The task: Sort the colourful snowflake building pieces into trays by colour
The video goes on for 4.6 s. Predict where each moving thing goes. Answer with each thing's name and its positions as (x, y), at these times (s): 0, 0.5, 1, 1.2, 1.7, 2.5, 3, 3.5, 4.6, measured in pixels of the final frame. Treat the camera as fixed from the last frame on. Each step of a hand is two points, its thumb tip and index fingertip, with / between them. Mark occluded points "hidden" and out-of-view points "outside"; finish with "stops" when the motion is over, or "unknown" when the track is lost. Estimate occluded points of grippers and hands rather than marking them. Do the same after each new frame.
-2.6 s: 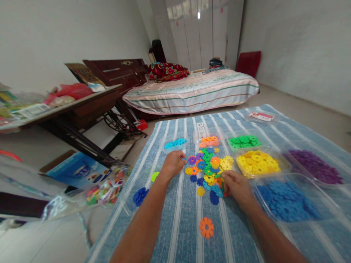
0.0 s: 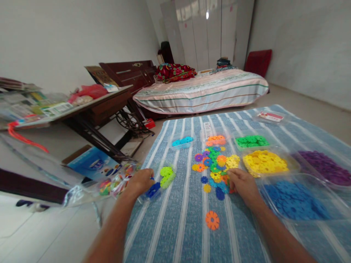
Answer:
navy snowflake piece: (220, 195) (220, 195) (220, 195) (220, 195) (220, 194) (207, 190) (153, 185) hidden hidden
left hand: (151, 182)/(153, 180) (157, 173)/(159, 174) (203, 180)/(204, 180) (204, 182)/(205, 180) (219, 196)/(221, 194) (207, 190)/(206, 189) (151, 187)/(152, 186) (193, 190)/(193, 193) (220, 185)/(222, 185)

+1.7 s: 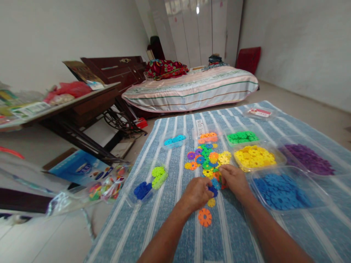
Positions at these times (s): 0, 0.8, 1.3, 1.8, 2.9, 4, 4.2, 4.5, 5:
light blue snowflake piece: hidden hidden hidden hidden hidden (205, 180) (205, 180) (206, 179) (193, 172)
navy snowflake piece: (212, 191) (199, 189) (143, 188) hidden hidden hidden hidden hidden hidden
left hand: (211, 194)/(213, 192) (198, 189)/(198, 189) (142, 190)/(142, 189) (184, 190)/(185, 193) (212, 183)/(214, 183) (180, 148)/(179, 149) (198, 176)/(196, 180) (207, 184)/(204, 178) (192, 172)/(190, 170)

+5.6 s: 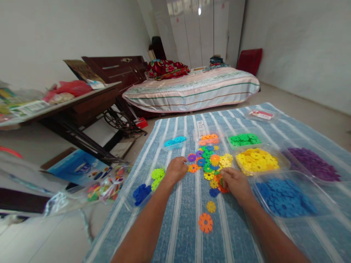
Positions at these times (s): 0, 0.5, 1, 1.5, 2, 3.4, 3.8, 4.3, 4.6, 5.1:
small yellow snowflake piece: hidden (187, 171) (170, 182) (148, 197) (148, 197) (148, 197) (148, 198) (145, 183) (187, 169) (232, 163)

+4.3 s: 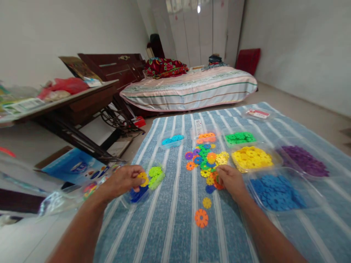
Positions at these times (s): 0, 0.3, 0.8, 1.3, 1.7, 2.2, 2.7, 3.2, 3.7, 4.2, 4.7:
clear tray of navy and lime pieces: (146, 186) (146, 186) (146, 186) (146, 186) (146, 186) (146, 186) (146, 186) (147, 185) (160, 175) stops
small yellow snowflake piece: (143, 179) (184, 166) (230, 160) (270, 154) stops
small yellow snowflake piece: (207, 202) (207, 202) (207, 202) (209, 205) (168, 190) (214, 170) hidden hidden hidden hidden hidden
left hand: (147, 181)/(145, 181) (190, 169)/(188, 167) (214, 172)/(215, 174) (207, 207)/(207, 207) (169, 189)/(168, 193) (211, 171)/(213, 171) (167, 179)/(167, 175) (153, 189)/(155, 187) (167, 179)/(169, 176) (201, 227)/(204, 217) (200, 225)/(203, 221)

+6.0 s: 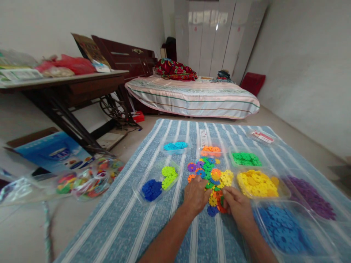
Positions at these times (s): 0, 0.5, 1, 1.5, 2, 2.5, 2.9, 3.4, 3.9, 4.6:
pile of mixed-colour snowflake pieces: (211, 181) (211, 181) (206, 181) (202, 182) (201, 185) (200, 185) (199, 187) (200, 196) (206, 196) (205, 201)
left hand: (210, 191)/(208, 187) (205, 190)/(207, 190) (200, 182)/(196, 172) (197, 179)/(194, 171) (194, 178)/(191, 169) (194, 179)/(191, 169) (191, 178)/(189, 169) (193, 177)/(192, 169) (200, 180)/(201, 173) (195, 176)/(199, 173)
right hand: (223, 190)/(220, 194) (229, 191)/(228, 190) (210, 184)/(214, 176) (205, 167)/(209, 161) (196, 165)/(199, 163) (192, 167)/(195, 167) (190, 167)/(189, 165) (194, 186)/(190, 179) (213, 194)/(212, 182) (219, 226)/(212, 218)

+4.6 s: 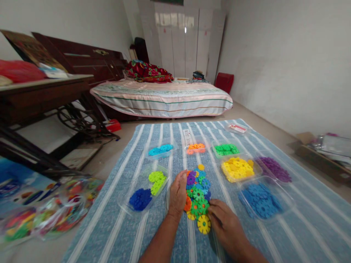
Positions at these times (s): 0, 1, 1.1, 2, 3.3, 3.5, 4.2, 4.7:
green snowflake piece: hidden (209, 193) (218, 169) hidden hidden hidden hidden hidden
orange snowflake piece: (187, 204) (187, 204) (187, 204) (187, 204) (189, 204) (190, 196) hidden hidden
right hand: (213, 215)/(205, 211) (215, 193)/(211, 193) (222, 172)/(219, 170) (209, 187)/(206, 192) (192, 200)/(190, 205) (193, 190)/(192, 197) (194, 194)/(192, 187) (196, 190)/(193, 191)

